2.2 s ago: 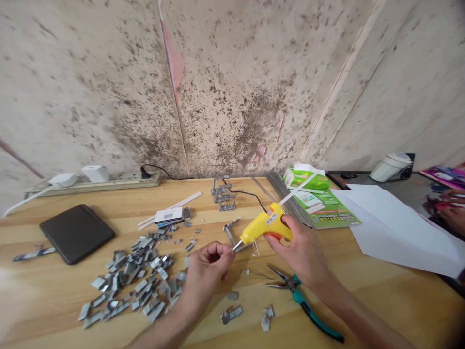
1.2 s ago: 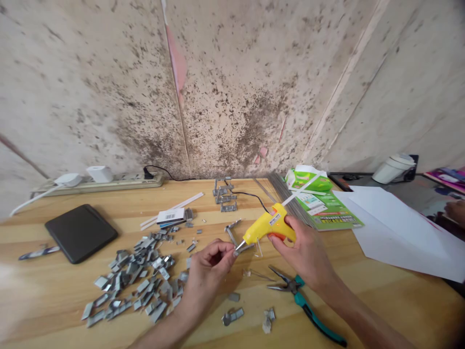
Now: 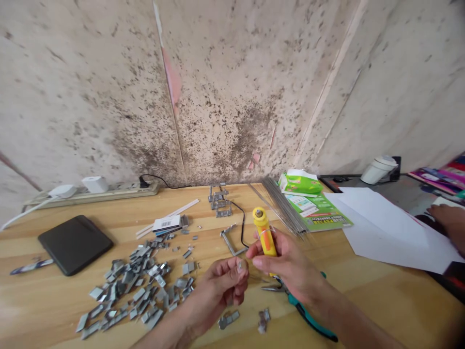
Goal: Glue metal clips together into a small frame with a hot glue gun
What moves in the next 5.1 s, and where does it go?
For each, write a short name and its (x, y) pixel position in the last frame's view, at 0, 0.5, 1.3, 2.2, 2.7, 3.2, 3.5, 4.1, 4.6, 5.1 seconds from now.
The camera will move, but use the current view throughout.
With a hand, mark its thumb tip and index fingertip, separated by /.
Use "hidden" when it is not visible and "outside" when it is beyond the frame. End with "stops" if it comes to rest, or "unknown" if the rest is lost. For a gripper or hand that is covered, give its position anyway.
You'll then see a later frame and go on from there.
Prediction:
yellow hot glue gun: (265, 234) (260, 238) (257, 233) (266, 221) stops
small metal clip: (240, 267) (245, 264) (243, 255) (228, 248) stops
left hand: (246, 267)/(242, 282) (249, 266)/(243, 278) (242, 259)/(241, 268) (228, 251)/(225, 264) (228, 251)/(225, 262) (226, 248)/(225, 259) stops
right hand: (256, 263)/(257, 244) (251, 265)/(257, 248) (252, 254)/(258, 243) (270, 235)/(273, 229) (270, 234)/(273, 227) (271, 233)/(273, 227) stops

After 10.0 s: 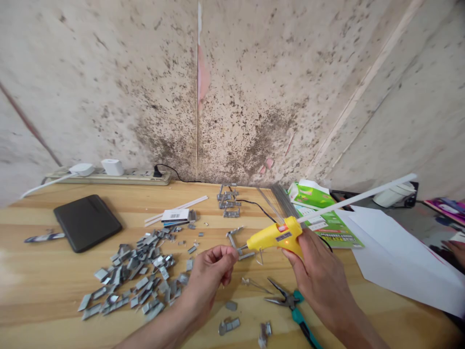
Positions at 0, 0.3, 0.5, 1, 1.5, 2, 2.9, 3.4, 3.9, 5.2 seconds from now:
yellow hot glue gun: (280, 235) (279, 235) (283, 233) (294, 237) (285, 244) (283, 246) (282, 249) stops
right hand: (288, 247)/(288, 239) (289, 247)/(287, 239) (289, 244)/(290, 237) (286, 245)/(288, 239) (282, 253)/(280, 254) (280, 256)/(280, 258) (283, 256)/(284, 265) (284, 256)/(283, 261) (286, 257)/(283, 261) (287, 258)/(288, 268)

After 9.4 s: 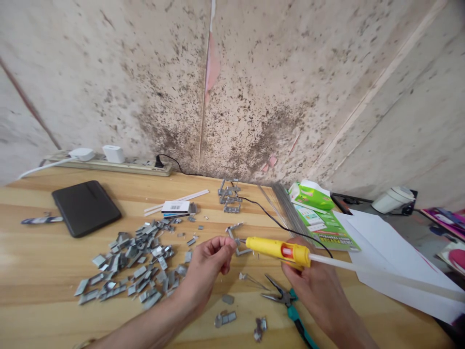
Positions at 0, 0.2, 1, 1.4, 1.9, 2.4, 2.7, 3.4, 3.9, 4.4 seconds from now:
yellow hot glue gun: (280, 251) (280, 251) (280, 233) (282, 219) (278, 223) stops
small metal clip: (238, 241) (237, 242) (241, 227) (242, 211) (246, 220) stops
left hand: (237, 241)/(233, 252) (238, 240)/(232, 253) (240, 230)/(235, 235) (244, 215)/(240, 218) (245, 223)/(242, 226) stops
right hand: (291, 258)/(285, 255) (290, 258)/(285, 257) (289, 242)/(283, 239) (290, 229)/(289, 237) (288, 233)/(283, 226) stops

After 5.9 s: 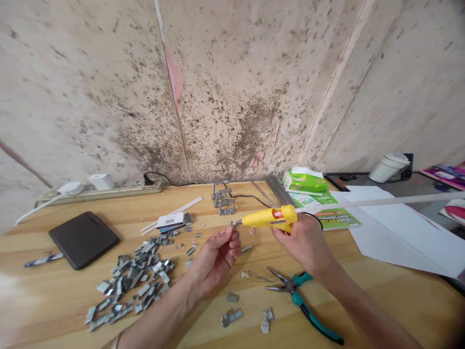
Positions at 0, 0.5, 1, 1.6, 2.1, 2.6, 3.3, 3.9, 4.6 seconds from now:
right hand: (280, 222)/(281, 227) (282, 225)/(284, 233) (282, 227)/(285, 236) (282, 229)/(294, 243) (283, 229)/(293, 241) (282, 228)/(290, 241) (283, 228)/(293, 241) (284, 228)/(292, 241) (283, 228)/(283, 233)

